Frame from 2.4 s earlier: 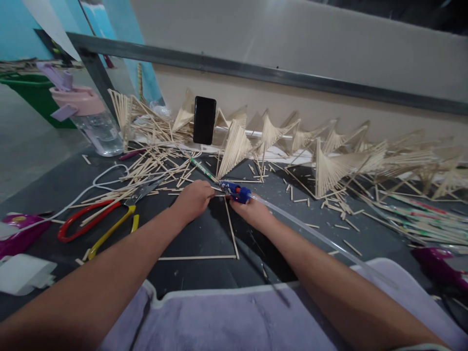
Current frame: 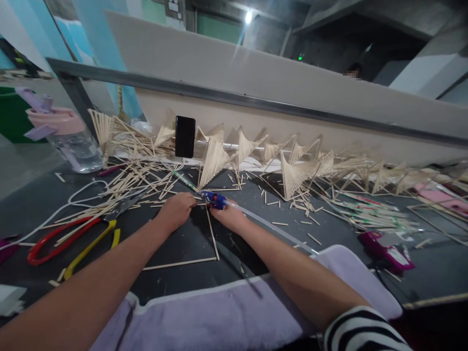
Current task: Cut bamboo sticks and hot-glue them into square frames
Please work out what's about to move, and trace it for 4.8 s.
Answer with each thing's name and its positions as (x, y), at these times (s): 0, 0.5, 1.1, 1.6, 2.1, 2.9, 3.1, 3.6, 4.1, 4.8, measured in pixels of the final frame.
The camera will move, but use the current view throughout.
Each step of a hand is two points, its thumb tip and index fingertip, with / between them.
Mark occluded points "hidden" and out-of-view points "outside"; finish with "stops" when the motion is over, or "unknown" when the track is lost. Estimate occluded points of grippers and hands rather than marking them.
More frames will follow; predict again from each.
blue hot glue gun: (216, 201) (217, 200) (217, 200) (218, 201) (218, 201) (219, 198) (228, 196) (249, 226) (249, 229) (244, 219)
thin bamboo stick: (197, 205) (197, 204) (197, 205) (197, 205) (197, 205) (195, 205) (192, 204) (181, 208) (187, 209) (190, 204)
left hand: (191, 205)/(195, 208) (192, 206)/(195, 208) (191, 205)/(195, 208) (192, 206)/(195, 208) (192, 206)/(195, 209) (192, 204)/(196, 204) (188, 204)/(192, 202) (179, 255)/(179, 255) (181, 219)/(183, 220) (186, 203)/(187, 204)
right hand: (210, 206)/(210, 204) (212, 207)/(210, 205) (212, 206)/(209, 205) (211, 207)/(210, 205) (211, 207)/(210, 205) (214, 208)/(211, 205) (221, 211)/(220, 211) (237, 241)/(239, 239) (236, 242)/(235, 242) (232, 233)/(230, 235)

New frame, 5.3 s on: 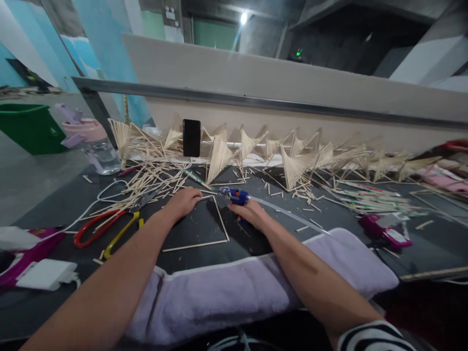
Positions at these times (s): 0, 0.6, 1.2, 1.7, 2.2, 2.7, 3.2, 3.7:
blue hot glue gun: (238, 197) (242, 194) (243, 195) (244, 195) (242, 195) (239, 199) (243, 196) (247, 198)
thin bamboo stick: (203, 197) (218, 202) (221, 203) (221, 204) (222, 205) (221, 208) (219, 207) (221, 211)
left hand: (200, 198)/(202, 200) (214, 203)/(213, 205) (217, 204)/(218, 207) (218, 205)/(217, 208) (219, 207)/(216, 210) (218, 208)/(215, 213) (217, 208)/(216, 210) (219, 213)/(217, 215)

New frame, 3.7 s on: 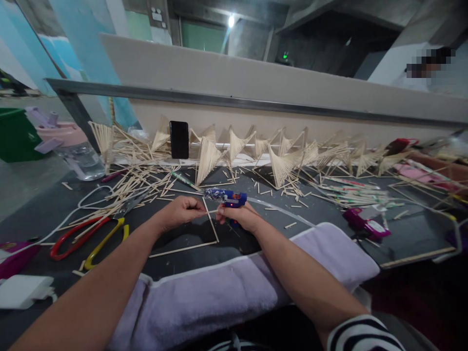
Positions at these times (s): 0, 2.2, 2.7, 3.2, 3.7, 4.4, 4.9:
blue hot glue gun: (234, 199) hidden (222, 192) (219, 197) (221, 196) stops
thin bamboo stick: (207, 213) (192, 193) (191, 196) (199, 207) (201, 211) (193, 197) (194, 197)
left hand: (206, 215)/(205, 217) (184, 202)/(195, 197) (197, 201)/(198, 206) (207, 208)/(204, 214) (206, 209)/(204, 218) (193, 199)/(196, 197) (193, 202)/(193, 203)

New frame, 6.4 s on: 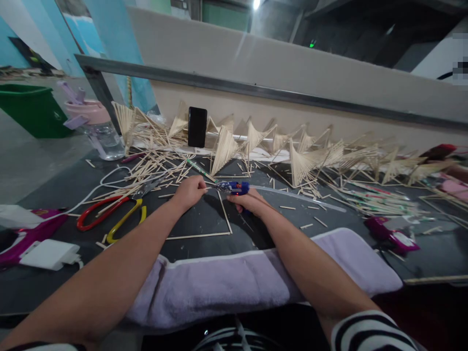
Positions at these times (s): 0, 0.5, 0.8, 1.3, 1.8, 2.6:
blue hot glue gun: (238, 187) (238, 188) (237, 188) (243, 183) (248, 180) (242, 182)
right hand: (227, 199)/(236, 206) (227, 199)/(236, 206) (226, 200)/(235, 205) (229, 194)/(236, 200) (234, 184)/(236, 192) (228, 189)/(230, 191)

